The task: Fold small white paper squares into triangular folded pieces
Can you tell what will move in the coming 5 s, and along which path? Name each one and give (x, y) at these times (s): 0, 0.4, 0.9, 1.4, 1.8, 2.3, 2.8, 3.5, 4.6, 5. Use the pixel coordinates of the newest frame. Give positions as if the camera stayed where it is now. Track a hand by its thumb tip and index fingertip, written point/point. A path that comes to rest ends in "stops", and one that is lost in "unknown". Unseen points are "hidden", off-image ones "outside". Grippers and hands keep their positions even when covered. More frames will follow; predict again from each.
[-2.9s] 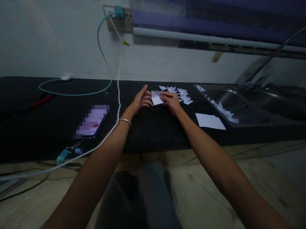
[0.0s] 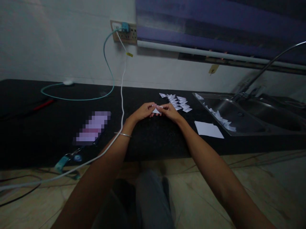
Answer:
small white paper square: (156, 110) (157, 111) (156, 108) (154, 107) (155, 105) (158, 107) (159, 108) (158, 108) (158, 106) (158, 104)
right hand: (156, 107)/(156, 114) (157, 107)/(157, 115) (151, 116)/(152, 102) (154, 108)/(153, 105) (156, 104)/(155, 105) (155, 104)/(158, 107) (156, 103)/(158, 105) stops

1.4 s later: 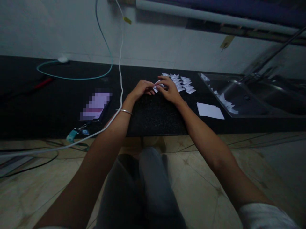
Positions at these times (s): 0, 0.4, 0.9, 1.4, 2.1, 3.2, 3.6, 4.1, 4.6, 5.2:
left hand: (155, 86)/(156, 89) (155, 86)/(156, 91) (161, 88)/(155, 95) (163, 87)/(157, 96) (163, 87)/(156, 95) (162, 85)/(156, 91) (160, 79)/(155, 90) (158, 80)/(154, 89) (157, 85)/(155, 89) (155, 85)/(155, 89)
right hand: (156, 87)/(154, 84) (158, 83)/(157, 85) (157, 82)/(160, 86) (158, 81)/(160, 85) (157, 81)/(161, 85) (158, 83)/(161, 82) (160, 81)/(161, 82) (153, 87)/(155, 86) (156, 85)/(159, 83) (156, 84)/(156, 85)

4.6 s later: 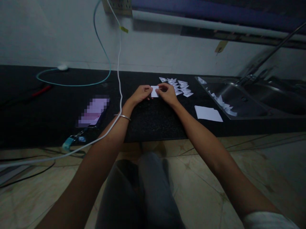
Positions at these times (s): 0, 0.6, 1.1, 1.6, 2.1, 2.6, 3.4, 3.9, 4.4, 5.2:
right hand: (154, 89)/(157, 87) (154, 88)/(154, 89) (153, 93)/(150, 93) (154, 93)/(151, 94) (154, 87)/(155, 89) (153, 93)/(156, 95) (155, 89)/(158, 90) (154, 90)/(157, 89) (155, 90)/(156, 88) (156, 90)/(157, 85)

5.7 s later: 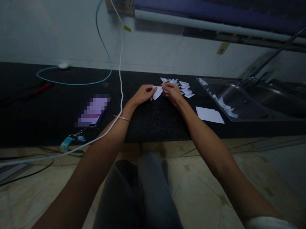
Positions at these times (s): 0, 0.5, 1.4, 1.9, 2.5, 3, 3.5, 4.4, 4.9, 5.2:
small white paper square: (157, 92) (158, 93) (151, 85) (149, 84) (153, 86) (154, 86) (155, 86) (153, 86) (149, 83) (150, 81)
left hand: (159, 88)/(155, 96) (161, 94)/(155, 102) (152, 88)/(152, 94) (151, 87)/(150, 93) (156, 87)/(154, 94) (155, 88)/(154, 95) (156, 89)/(155, 95) (157, 88)/(154, 95) (156, 82)/(154, 91) (153, 78)/(153, 87)

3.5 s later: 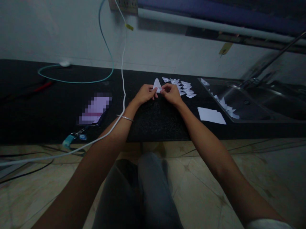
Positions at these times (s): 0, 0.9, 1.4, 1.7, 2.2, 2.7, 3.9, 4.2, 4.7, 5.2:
small white paper square: (157, 86) (155, 86) (151, 83) (152, 80) (154, 82) (154, 82) (155, 82) stops
left hand: (158, 89)/(157, 95) (159, 88)/(156, 95) (158, 82)/(156, 91) (156, 78)/(155, 87) (157, 80)/(157, 87) (158, 81)/(156, 89) (155, 77)/(155, 82) (156, 78)/(155, 83) stops
right hand: (161, 92)/(161, 91) (156, 90)/(156, 89) (152, 93)/(151, 88) (157, 82)/(157, 84) (154, 86)/(157, 86) (154, 87)/(158, 87) (160, 80)/(161, 83) (160, 80)/(161, 84) (160, 81)/(161, 84) (160, 81)/(163, 81)

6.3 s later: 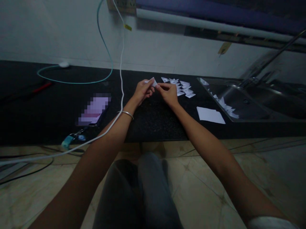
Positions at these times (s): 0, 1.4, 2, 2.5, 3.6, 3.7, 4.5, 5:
left hand: (157, 77)/(154, 85) (154, 80)/(152, 82) (158, 82)/(155, 88) (159, 82)/(155, 89) (160, 83)/(155, 89) (160, 82)/(155, 89) (156, 77)/(157, 83) (157, 81)/(161, 90)
right hand: (154, 85)/(155, 85) (154, 89)/(156, 92) (156, 86)/(157, 91) (160, 80)/(161, 83) (154, 86)/(156, 91) (154, 85)/(156, 91) (152, 90)/(154, 94) (158, 82)/(160, 90)

